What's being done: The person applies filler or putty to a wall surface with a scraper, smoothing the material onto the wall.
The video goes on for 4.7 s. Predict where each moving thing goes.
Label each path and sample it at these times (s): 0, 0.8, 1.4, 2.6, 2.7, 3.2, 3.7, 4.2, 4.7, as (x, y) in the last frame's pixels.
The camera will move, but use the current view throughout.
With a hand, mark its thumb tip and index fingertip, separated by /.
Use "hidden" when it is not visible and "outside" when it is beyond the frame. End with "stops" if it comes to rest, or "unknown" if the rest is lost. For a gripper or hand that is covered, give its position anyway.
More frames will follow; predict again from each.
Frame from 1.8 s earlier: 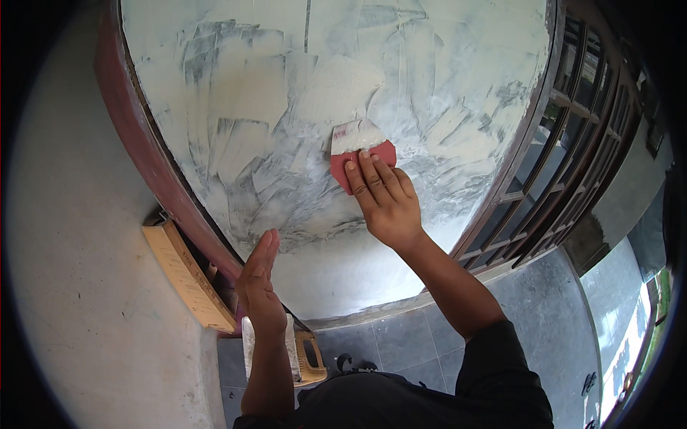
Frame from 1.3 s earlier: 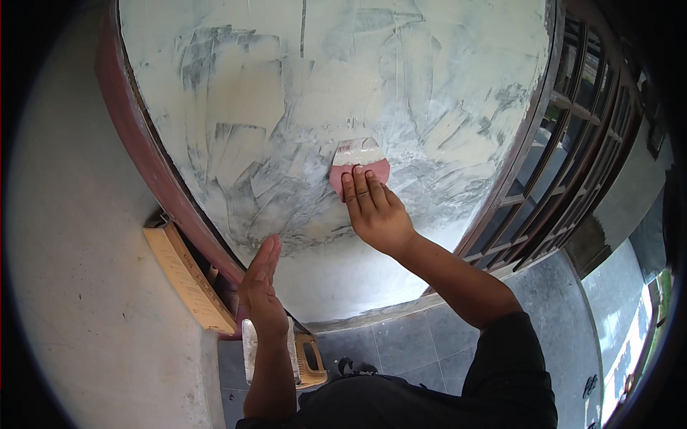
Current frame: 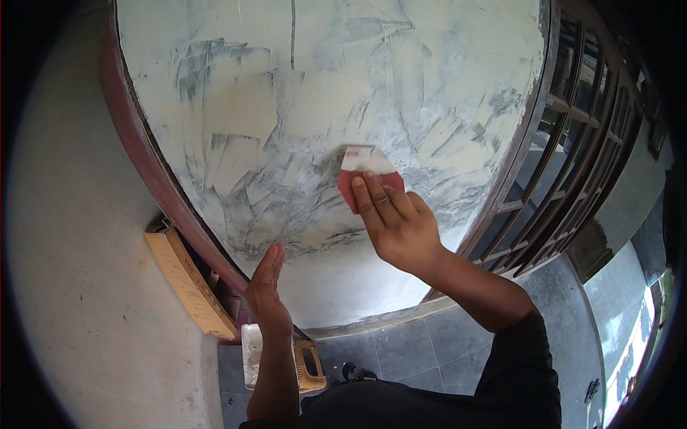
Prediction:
red plastic putty scraper: (369, 177) (354, 192) (358, 281) (292, 374) (291, 379) (282, 377) (275, 379) (274, 379) (280, 371)
right hand: (375, 212)/(365, 180) (354, 220)/(343, 202) (374, 287)/(365, 273) (298, 373)/(299, 372) (294, 375)/(297, 377) (287, 375)/(285, 372) (280, 376)/(278, 374) (278, 377)/(276, 376) (283, 369)/(282, 367)

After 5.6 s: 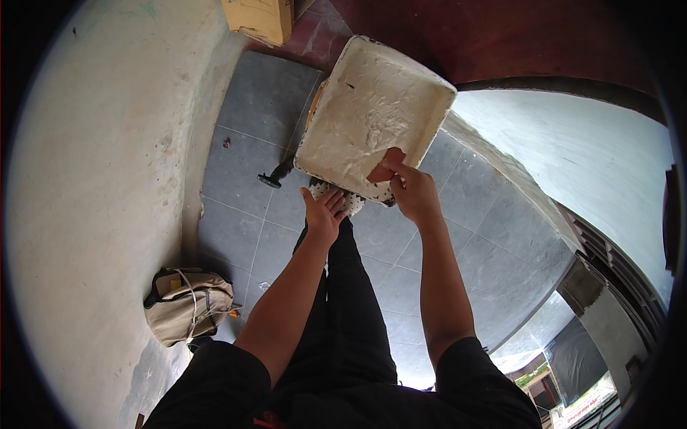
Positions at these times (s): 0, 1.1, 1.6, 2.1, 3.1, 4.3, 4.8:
red plastic putty scraper: (385, 165) (362, 172) (365, 168) (387, 166) (449, 192) hidden hidden
right hand: (390, 177)/(386, 166) (367, 170)/(370, 162) (376, 170)/(376, 161) (393, 174)/(392, 162) (461, 210)/(452, 176) unknown

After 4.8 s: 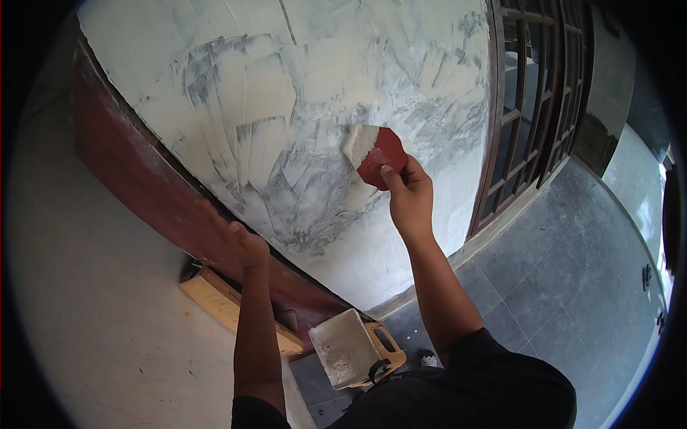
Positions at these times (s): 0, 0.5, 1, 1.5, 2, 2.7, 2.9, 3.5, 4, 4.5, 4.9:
red plastic putty scraper: (375, 156) (316, 193) (339, 154) (351, 133) (371, 133) (319, 176) (303, 229) (367, 246) (392, 233) (351, 139) (366, 210)
right hand: (386, 167)/(383, 154) (321, 223)/(314, 196) (335, 188)/(337, 157) (348, 168)/(352, 137) (371, 170)/(377, 138) (315, 203)/(317, 176) (314, 260)/(308, 233) (376, 254)/(371, 245) (403, 240)/(400, 233) (366, 161)/(350, 143) (386, 227)/(370, 209)

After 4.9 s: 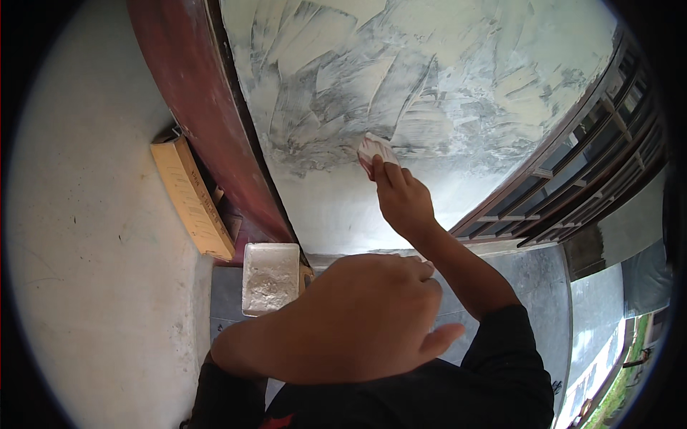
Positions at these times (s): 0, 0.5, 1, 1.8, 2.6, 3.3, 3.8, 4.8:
red plastic putty scraper: (376, 157) (438, 132) (417, 98) (373, 145) (409, 149) (410, 173) (416, 203) (354, 251)
left hand: (444, 329)/(419, 299) (435, 302)/(439, 265) (362, 158)/(326, 110) (306, 176)/(292, 135) (311, 182)/(302, 138) (313, 195)/(301, 152) (312, 212)/(307, 177) (244, 253)/(248, 227)
right hand: (384, 185)/(380, 158) (439, 155)/(442, 130) (417, 126)/(414, 100) (371, 169)/(368, 150) (413, 179)/(412, 150) (409, 196)/(415, 174) (428, 217)/(422, 202) (363, 264)/(361, 247)

